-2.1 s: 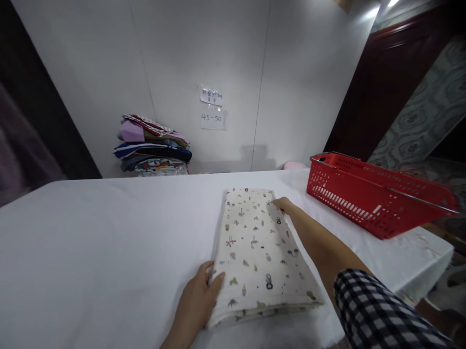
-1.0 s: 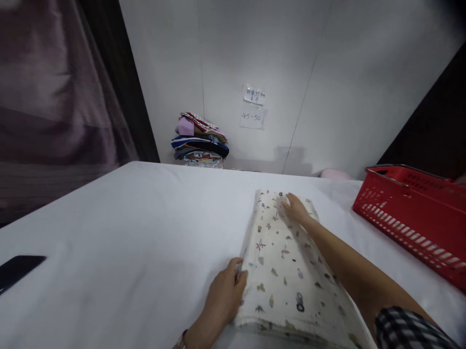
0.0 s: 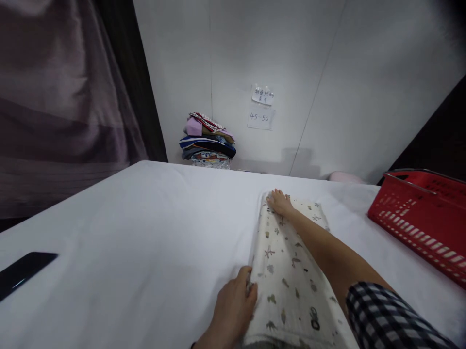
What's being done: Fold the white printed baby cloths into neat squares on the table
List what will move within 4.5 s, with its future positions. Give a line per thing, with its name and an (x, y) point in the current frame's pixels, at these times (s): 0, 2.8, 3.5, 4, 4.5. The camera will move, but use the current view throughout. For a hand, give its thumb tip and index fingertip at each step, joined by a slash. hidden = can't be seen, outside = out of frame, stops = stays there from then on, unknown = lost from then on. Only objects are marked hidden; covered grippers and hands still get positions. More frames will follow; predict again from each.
white printed baby cloth: (293, 269) (263, 252) (274, 256) stops
left hand: (253, 286)/(253, 274) (206, 207)/(202, 200) (193, 262)/(185, 255) (198, 277)/(193, 266) (236, 296)/(236, 290)
right hand: (268, 200)/(271, 194) (333, 260)/(326, 256) (345, 273)/(337, 265) (346, 275)/(345, 258) (288, 301)/(280, 294)

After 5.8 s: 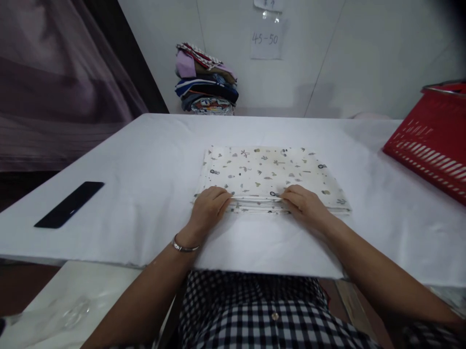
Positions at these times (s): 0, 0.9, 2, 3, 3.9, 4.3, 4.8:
white printed baby cloth: (266, 177) (276, 184) (275, 183) (273, 185) (251, 180) stops
left hand: (232, 201)/(233, 200) (202, 211)/(204, 201) (188, 191)/(197, 185) (199, 212)/(206, 201) (186, 207)/(196, 200) (188, 206)/(193, 196) (189, 205)/(192, 196)
right hand: (284, 201)/(278, 203) (281, 208)/(276, 208) (284, 204)/(278, 204) (283, 211)/(278, 209) (313, 217)/(301, 207) (344, 217)/(335, 208) (342, 210)/(332, 205)

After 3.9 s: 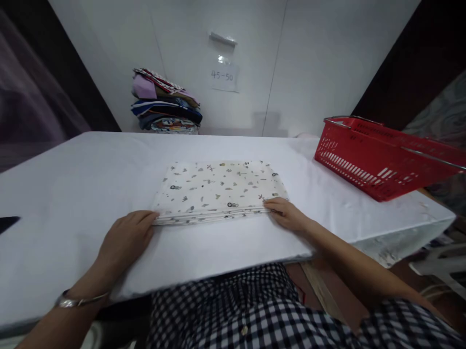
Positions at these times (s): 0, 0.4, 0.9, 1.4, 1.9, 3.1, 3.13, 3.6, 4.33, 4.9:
white printed baby cloth: (218, 189) (220, 190) (220, 189) (225, 189) (232, 192) (231, 192) (231, 191) (238, 189) (237, 190) (229, 190)
left hand: (150, 225)/(162, 217) (152, 224)/(158, 214) (153, 223)/(157, 214) (152, 224)/(157, 215) (160, 231)/(169, 221) (159, 188)/(162, 191) (160, 187)/(163, 190) (172, 179)/(167, 187) (170, 172)/(166, 177) (183, 171)/(176, 166)
right hand: (273, 213)/(263, 206) (295, 209)/(289, 204) (293, 203)/(286, 201) (291, 214)/(284, 205) (302, 208)/(295, 203) (240, 219)/(230, 203) (236, 217)/(227, 201) (222, 227)/(214, 210) (221, 226)/(214, 210) (218, 225)/(213, 205)

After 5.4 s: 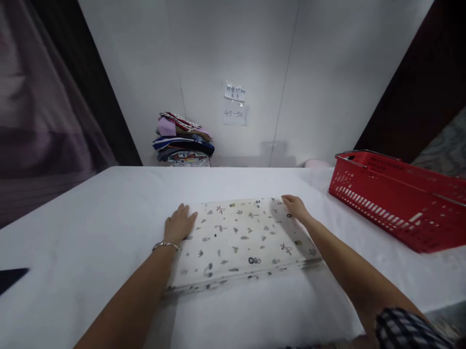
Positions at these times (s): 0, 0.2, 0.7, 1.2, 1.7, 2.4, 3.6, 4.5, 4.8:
white printed baby cloth: (242, 238) (242, 238) (242, 239) (239, 240) (239, 239) (239, 240) (242, 236) (245, 250) (246, 249)
right hand: (282, 201)/(278, 200) (281, 199)/(281, 202) (280, 203)/(278, 198) (280, 200)/(278, 199) (284, 200)/(279, 198) (279, 204)/(282, 205) (264, 224)/(264, 213) (188, 292)/(186, 289) (187, 290)/(185, 291)

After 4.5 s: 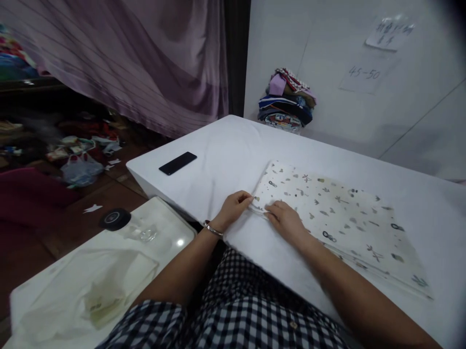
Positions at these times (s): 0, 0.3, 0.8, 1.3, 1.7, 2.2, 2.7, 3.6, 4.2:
left hand: (253, 200)/(252, 202) (253, 210)/(255, 197) (250, 206)/(253, 195) (246, 200)/(248, 193) (250, 206)/(247, 208) (249, 205)/(247, 207) (245, 203)/(247, 207) (250, 206)/(248, 207) (258, 204)/(250, 196)

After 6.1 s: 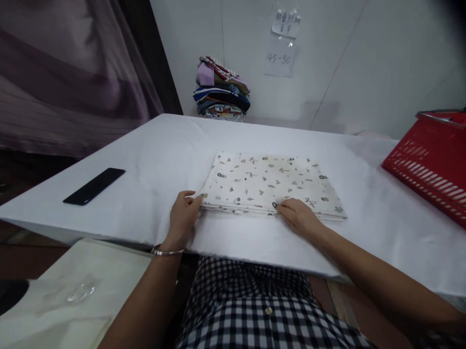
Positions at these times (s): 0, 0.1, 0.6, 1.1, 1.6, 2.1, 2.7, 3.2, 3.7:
white printed baby cloth: (268, 184) (267, 183) (268, 185) (268, 185) (260, 188) (259, 191) (254, 187) stops
right hand: (281, 212)/(274, 211) (280, 214)/(274, 211) (279, 215)/(270, 211) (278, 206)/(275, 214) (231, 166)/(234, 156) (216, 165)/(220, 156) (233, 164)/(237, 154) (265, 162)/(270, 154) (290, 164)/(294, 157)

